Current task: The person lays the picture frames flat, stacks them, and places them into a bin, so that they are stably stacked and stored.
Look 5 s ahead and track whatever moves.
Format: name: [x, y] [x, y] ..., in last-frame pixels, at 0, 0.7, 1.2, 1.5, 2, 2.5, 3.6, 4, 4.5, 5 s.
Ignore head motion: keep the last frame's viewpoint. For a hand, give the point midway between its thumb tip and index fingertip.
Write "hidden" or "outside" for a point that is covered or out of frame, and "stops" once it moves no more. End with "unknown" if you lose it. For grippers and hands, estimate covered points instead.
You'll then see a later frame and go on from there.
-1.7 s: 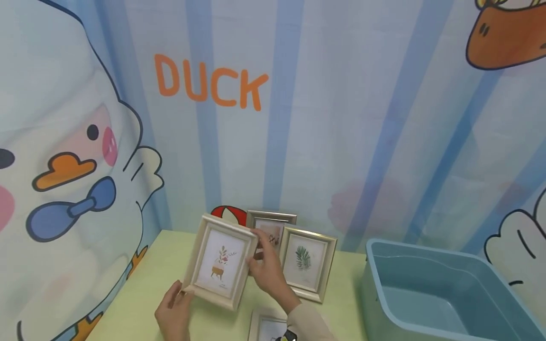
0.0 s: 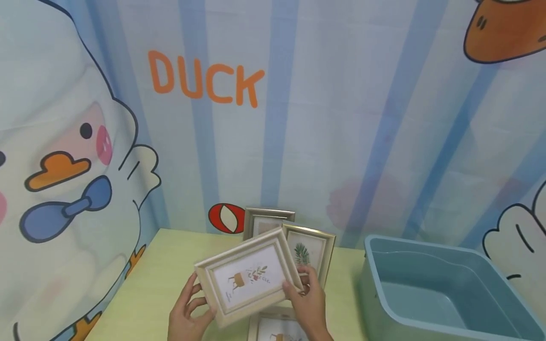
cream picture frame with deer print: [249, 276] [259, 286] [265, 293] [266, 296] [273, 299] [275, 315] [281, 312] [279, 303] [284, 306] [283, 297]
left hand: [212, 280] [220, 284] [224, 291] [226, 291] [238, 271] [237, 282] [244, 289] [240, 291] [243, 295] [244, 276]
right hand: [287, 266] [291, 266] [291, 266] [294, 272] [298, 282] [299, 297] [311, 295] [308, 293] [313, 292] [322, 284]

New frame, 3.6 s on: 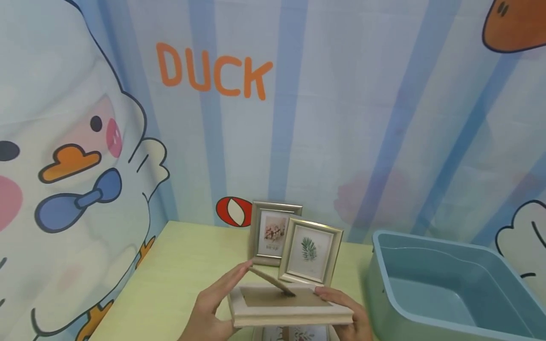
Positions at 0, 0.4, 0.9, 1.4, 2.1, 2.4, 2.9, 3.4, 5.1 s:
cream picture frame with deer print: [288, 306] [287, 296] [291, 300] [290, 291] [282, 297] [281, 302] [281, 301] [286, 307] [298, 324]
left hand: [251, 282] [248, 284] [250, 288] [251, 270] [243, 264] [241, 264] [242, 260] [245, 275] [263, 299]
right hand: [317, 289] [315, 287] [320, 287] [329, 279] [324, 281] [323, 286] [325, 287] [330, 297] [330, 318]

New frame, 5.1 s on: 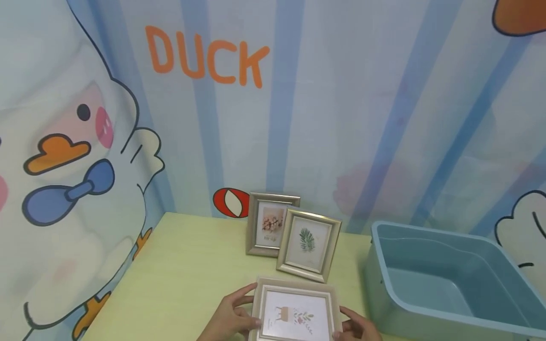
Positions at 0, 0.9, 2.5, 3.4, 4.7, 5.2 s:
left hand: [260, 291] [260, 302] [263, 300] [262, 298] [258, 293] [262, 257]

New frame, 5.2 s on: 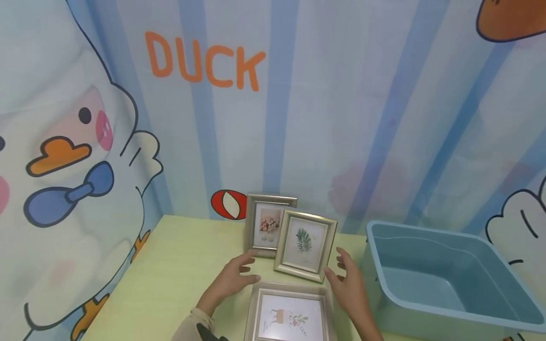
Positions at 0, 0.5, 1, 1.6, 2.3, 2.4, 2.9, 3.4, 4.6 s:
gold picture frame with green leaf print: [305, 244] [305, 244] [304, 244] [306, 243] [311, 237] [312, 235] [309, 232] [308, 233] [300, 253]
left hand: [260, 257] [273, 245] [276, 245] [279, 244] [283, 241] [283, 241] [271, 240] [267, 245] [259, 250]
right hand: [327, 251] [325, 223] [323, 221] [325, 221] [333, 212] [335, 212] [340, 217] [341, 223] [336, 252]

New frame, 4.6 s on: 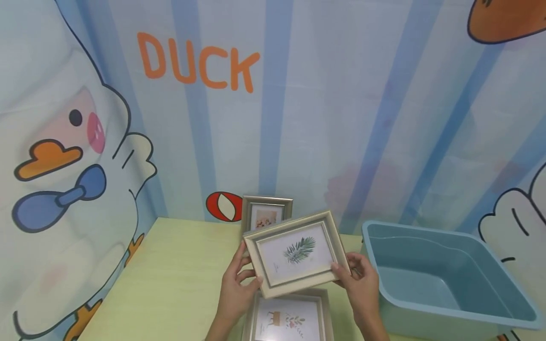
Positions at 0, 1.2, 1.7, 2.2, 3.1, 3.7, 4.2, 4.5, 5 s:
gold picture frame with green leaf print: [296, 254] [297, 273] [295, 277] [291, 286] [298, 293] [302, 289] [303, 289] [302, 288] [299, 281]
left hand: [255, 252] [254, 262] [256, 249] [258, 251] [265, 272] [259, 273] [259, 279] [257, 275] [255, 257]
right hand: [332, 253] [324, 255] [321, 262] [316, 273] [328, 281] [333, 280] [334, 280] [331, 277] [329, 275]

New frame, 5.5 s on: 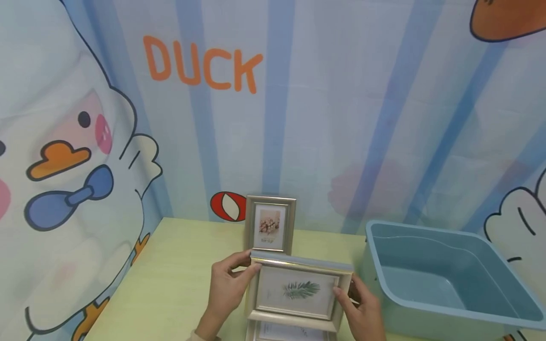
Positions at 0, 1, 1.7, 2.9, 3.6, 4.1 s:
gold picture frame with green leaf print: [299, 290] [291, 296] [293, 294] [294, 310] stops
left hand: [258, 252] [253, 251] [254, 253] [258, 283] stops
right hand: [334, 267] [330, 279] [333, 282] [329, 301] stops

